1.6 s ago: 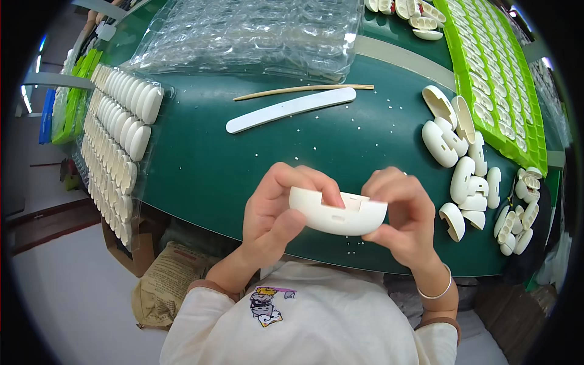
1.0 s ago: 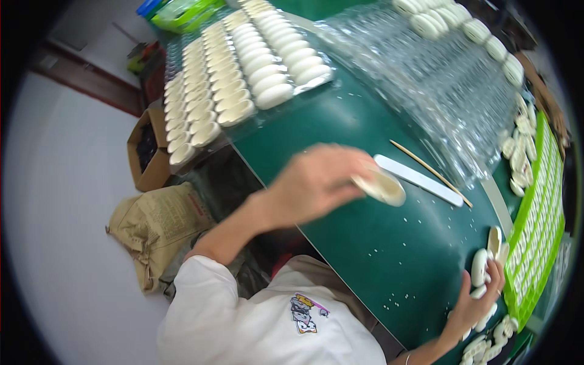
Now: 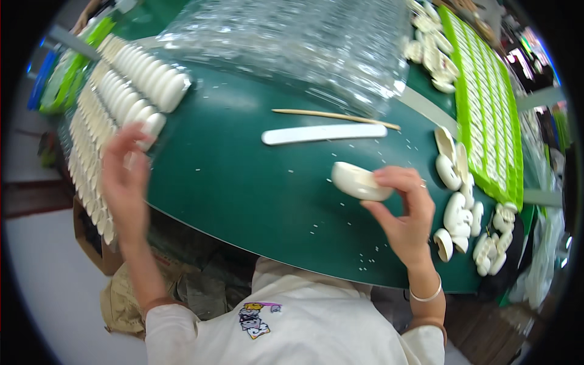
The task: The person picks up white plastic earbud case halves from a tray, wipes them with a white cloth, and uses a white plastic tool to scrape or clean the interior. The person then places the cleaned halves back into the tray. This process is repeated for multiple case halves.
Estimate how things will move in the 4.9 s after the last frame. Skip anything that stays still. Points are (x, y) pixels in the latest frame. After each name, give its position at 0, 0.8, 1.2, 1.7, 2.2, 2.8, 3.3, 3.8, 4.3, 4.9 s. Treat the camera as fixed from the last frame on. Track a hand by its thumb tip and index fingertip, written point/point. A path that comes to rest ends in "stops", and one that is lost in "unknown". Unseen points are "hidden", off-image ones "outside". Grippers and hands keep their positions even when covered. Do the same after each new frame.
white earbud case half: (360, 182) (370, 227) (362, 227) (358, 233) (360, 233) (377, 232) (369, 236) (372, 234) (376, 233) (389, 216)
left hand: (141, 150)/(138, 129) (350, 202)/(347, 216) (339, 184)/(343, 212) (321, 179)/(343, 218) (331, 185)/(351, 210) (371, 217)/(375, 225) (310, 185)/(356, 230) (343, 181)/(355, 220) (362, 195)/(375, 219) (350, 202)/(386, 210)
right hand: (366, 202)/(383, 181) (363, 250)/(377, 224) (356, 246)/(372, 225) (355, 260)/(374, 232) (357, 261)/(378, 238) (364, 254)/(393, 215) (362, 260)/(391, 228) (365, 273)/(390, 246) (365, 265)/(392, 231) (431, 192)/(407, 213)

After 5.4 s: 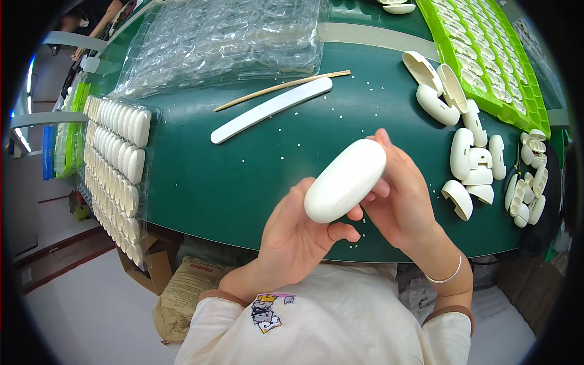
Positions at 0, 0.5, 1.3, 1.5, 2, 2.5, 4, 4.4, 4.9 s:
white earbud case half: (345, 181) (326, 187) (328, 188) (324, 191) (303, 203) (301, 208) (300, 216) (303, 217) (333, 205)
left hand: (281, 183)/(329, 189) (248, 170)/(287, 196) (244, 173)/(287, 197) (242, 176)/(283, 197) (227, 211)/(263, 190) (296, 251)/(231, 171) (311, 237)/(285, 198) (277, 238)/(267, 199) (270, 192)/(309, 191)
right hand: (386, 125)/(368, 171) (384, 135)/(350, 191) (390, 140)/(350, 192) (387, 149)/(356, 193) (333, 221)/(357, 172) (334, 219)/(375, 174) (320, 245)/(338, 173) (320, 250)/(326, 210) (338, 239)/(355, 207)

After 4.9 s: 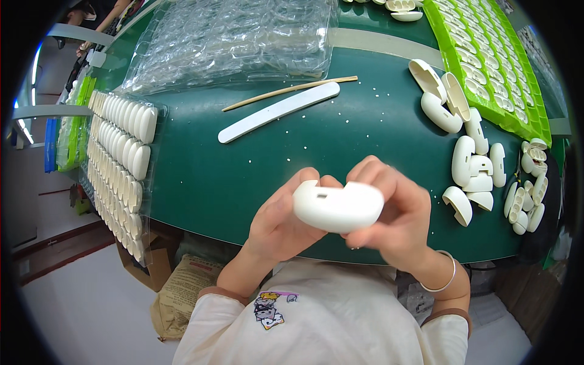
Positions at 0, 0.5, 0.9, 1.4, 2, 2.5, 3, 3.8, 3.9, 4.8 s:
white earbud case half: (338, 206) (331, 184) (87, 183) (97, 196) hidden hidden hidden hidden hidden hidden
white earbud case half: (440, 113) (440, 113) (440, 113) (437, 113) (345, 139) (321, 191) (316, 206) (337, 200) (337, 199) (340, 193)
left hand: (277, 192)/(314, 192) (296, 198)/(306, 198) (90, 197)/(89, 194) (93, 204)/(91, 198) (85, 177)/(81, 171) (326, 193)/(308, 181) (246, 182)/(293, 195) (298, 161)/(318, 171) (307, 168)/(319, 165) (330, 206)/(339, 172)
right hand: (342, 238)/(359, 209) (356, 182)/(343, 150) (437, 122)/(434, 93) (435, 117)/(438, 91) (341, 160)/(351, 99) (327, 206)/(345, 150) (332, 233)/(342, 188) (330, 236)/(355, 198) (331, 231)/(354, 196) (369, 172)/(351, 199)

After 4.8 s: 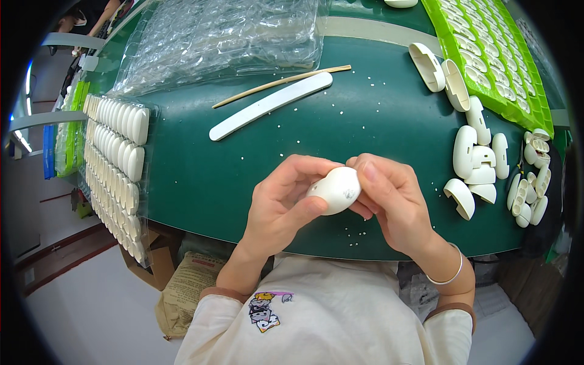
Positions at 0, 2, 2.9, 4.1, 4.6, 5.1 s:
white earbud case half: (334, 191) (335, 180) (352, 164) (129, 17) (140, 9) (142, 13)
left hand: (324, 205)/(333, 168) (296, 164)/(327, 153) (350, 142)/(352, 140) (101, 58)/(102, 56) (143, 4)/(139, 1) outside
right hand: (364, 168)/(346, 196) (338, 197)/(338, 172) (345, 162)/(357, 154) (121, 20)/(131, 14) (136, 9)/(142, 7) (139, 13)/(145, 12)

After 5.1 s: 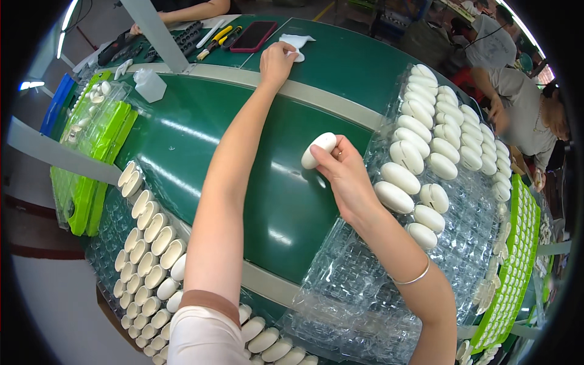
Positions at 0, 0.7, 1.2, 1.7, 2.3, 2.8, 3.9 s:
white earbud case half: (318, 151) (317, 158) (315, 159) (317, 153) (379, 229) outside outside
white wiping cloth: (295, 46) (112, 68) (146, 66) (148, 70) (161, 113) outside outside
left hand: (299, 54)/(292, 47) (113, 61)/(111, 65) (143, 70)/(139, 74) (141, 75)/(141, 76) (149, 64)/(165, 79) outside/(407, 364) outside
right hand: (316, 146)/(318, 144) (317, 145)/(317, 148) (318, 146)/(318, 149) (311, 150)/(316, 146) (373, 234)/(375, 214) outside outside

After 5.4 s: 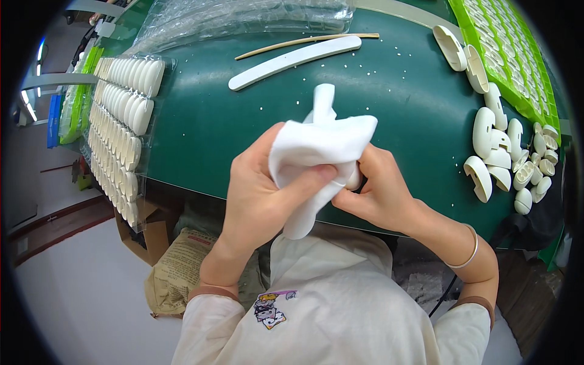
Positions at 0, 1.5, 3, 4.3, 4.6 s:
white earbud case half: (352, 176) (357, 188) (364, 176) (358, 187) (358, 186)
white wiping cloth: (319, 155) (330, 153) (337, 152) (328, 172) (329, 170)
left hand: (331, 167)/(321, 135) (355, 193)/(349, 139) (353, 175)/(350, 164) (334, 184)/(347, 179) (336, 182)/(347, 178)
right hand: (330, 186)/(328, 153) (327, 194)/(335, 177) (342, 184)/(354, 137) (350, 199)/(343, 178) (350, 198)/(340, 176)

